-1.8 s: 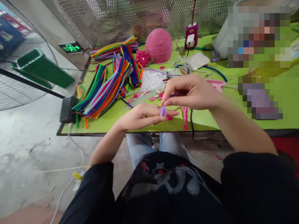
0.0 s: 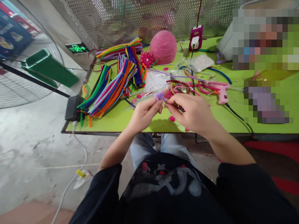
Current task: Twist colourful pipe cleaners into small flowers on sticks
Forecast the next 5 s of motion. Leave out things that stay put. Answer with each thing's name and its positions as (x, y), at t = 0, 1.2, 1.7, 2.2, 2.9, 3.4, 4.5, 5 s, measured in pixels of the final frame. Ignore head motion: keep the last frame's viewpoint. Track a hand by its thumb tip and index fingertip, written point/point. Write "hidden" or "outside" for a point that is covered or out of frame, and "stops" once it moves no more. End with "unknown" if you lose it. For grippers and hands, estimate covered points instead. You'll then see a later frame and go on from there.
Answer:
light purple pipe cleaner: (160, 96) (165, 106) (164, 109) (162, 114) (161, 113) (162, 118) (164, 122) (163, 119)
left hand: (165, 101)/(165, 110) (161, 117)/(167, 124) (165, 117)/(167, 126) (165, 116)/(165, 125) (166, 121)/(173, 115) (166, 125)/(175, 114) (167, 128)/(177, 121) (165, 125)/(178, 116)
right hand: (167, 104)/(168, 109) (159, 113)/(159, 110) (161, 114)/(154, 110) (166, 109)/(150, 108) (170, 108)/(165, 110) (176, 127)/(170, 133) (166, 114)/(169, 112) (169, 117)/(156, 120)

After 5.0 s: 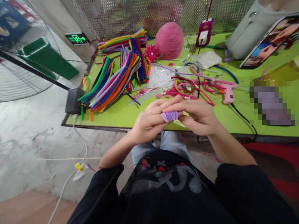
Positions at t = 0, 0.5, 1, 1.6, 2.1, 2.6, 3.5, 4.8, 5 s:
light purple pipe cleaner: (170, 116) (176, 116) (183, 113) (178, 110) (179, 106) (169, 99) (176, 92) (189, 82) (177, 92)
translucent glue stick: (147, 96) (147, 96) (147, 96) (147, 96) (147, 96) (147, 96) (156, 89) (164, 85) (166, 92)
left hand: (170, 122)/(187, 113) (172, 129)/(178, 125) (163, 118)/(165, 107) (177, 123)/(173, 114) (182, 120)/(180, 114) (173, 104)/(169, 109) (157, 89)/(156, 86) (157, 88)/(156, 90) (162, 93)/(163, 95)
right hand: (176, 114)/(162, 116) (166, 123)/(162, 117) (173, 117)/(171, 113) (169, 117)/(164, 103) (163, 110)/(159, 102) (177, 100)/(177, 99) (173, 94)/(170, 89) (188, 84)/(183, 82) (177, 92)/(174, 89)

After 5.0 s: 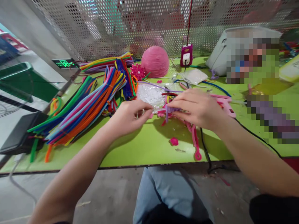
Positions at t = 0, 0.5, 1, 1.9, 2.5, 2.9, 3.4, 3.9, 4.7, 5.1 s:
light purple pipe cleaner: (171, 111) (166, 119) (166, 120) (162, 103) (167, 118) (164, 106) (176, 95) (171, 100) (169, 105) (157, 112)
translucent glue stick: (158, 111) (159, 119) (162, 113) (169, 102) (182, 120) (166, 108) (150, 103) (162, 100) (167, 107) (171, 115)
left hand: (152, 112)/(154, 114) (159, 121)/(156, 124) (159, 124)/(157, 127) (162, 109)/(151, 114) (162, 120)/(156, 121) (156, 109)/(146, 113) (142, 104)/(130, 108) (156, 107)/(144, 111) (146, 110)/(145, 112) (153, 119)/(148, 117)
right hand: (171, 111)/(167, 107) (164, 122)/(160, 118) (161, 121)/(155, 117) (163, 108)/(167, 109) (169, 113)/(165, 113) (181, 106)/(179, 111) (202, 91)/(212, 98) (200, 136)/(198, 132) (202, 70)/(194, 72) (161, 111)/(161, 117)

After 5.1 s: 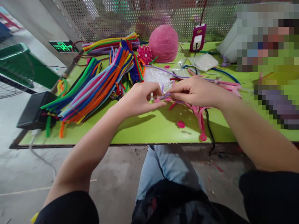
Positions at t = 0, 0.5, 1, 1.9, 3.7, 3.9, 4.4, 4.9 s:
light purple pipe cleaner: (166, 96) (187, 106) (183, 81) (160, 78) (175, 96) (167, 91) (164, 94) (169, 91)
translucent glue stick: (182, 96) (188, 107) (174, 86) (169, 65) (185, 99) (193, 90) (192, 88) (191, 86)
left hand: (162, 102)/(157, 100) (165, 106)/(162, 109) (160, 92)/(150, 93) (154, 77)/(148, 84) (167, 104)/(165, 104) (170, 93)/(164, 95) (158, 95)/(154, 98) (169, 93)/(164, 95)
right hand: (170, 95)/(169, 101) (178, 109)/(180, 108) (182, 85)/(183, 67) (172, 91)/(170, 95) (179, 85)/(179, 86) (173, 95)/(173, 96) (177, 90)/(173, 94) (176, 96)/(173, 97)

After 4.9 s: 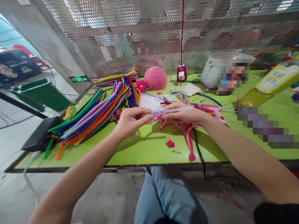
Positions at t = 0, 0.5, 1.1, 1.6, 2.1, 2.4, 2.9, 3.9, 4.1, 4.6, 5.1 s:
translucent glue stick: (174, 110) (162, 112) (168, 114) (162, 107) hidden hidden hidden hidden hidden hidden hidden
left hand: (156, 116)/(153, 117) (148, 115)/(145, 119) (154, 116)/(153, 113) (154, 112)/(153, 111) (155, 113)/(155, 113) (155, 116)/(156, 115) (157, 120)/(158, 119) (153, 117)/(156, 114) (153, 117)/(153, 116) (155, 121)/(154, 126) (154, 116)/(157, 116)
right hand: (162, 118)/(163, 119) (173, 112)/(167, 114) (164, 113)/(164, 113) (169, 105)/(160, 105) (162, 110)/(157, 108) (161, 113)/(160, 112) unknown

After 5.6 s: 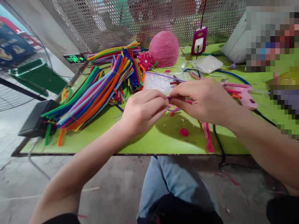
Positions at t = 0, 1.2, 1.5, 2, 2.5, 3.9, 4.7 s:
light purple pipe cleaner: (169, 100) (165, 84) (165, 87) (169, 90) (166, 98) (178, 82) (181, 93)
translucent glue stick: hidden (166, 83) (176, 70) (188, 75) (184, 78) (186, 76) hidden
left hand: (165, 104)/(167, 109) (175, 86)/(165, 86) (174, 87)/(162, 94) (180, 96)/(165, 93) (172, 93)/(167, 96) (177, 84)/(175, 82) (178, 69)/(165, 77)
right hand: (170, 99)/(167, 103) (162, 90)/(162, 97) (162, 93)/(165, 101) (164, 83)/(170, 86) (161, 85)/(166, 93) (170, 96)/(173, 80) (198, 91)/(191, 87)

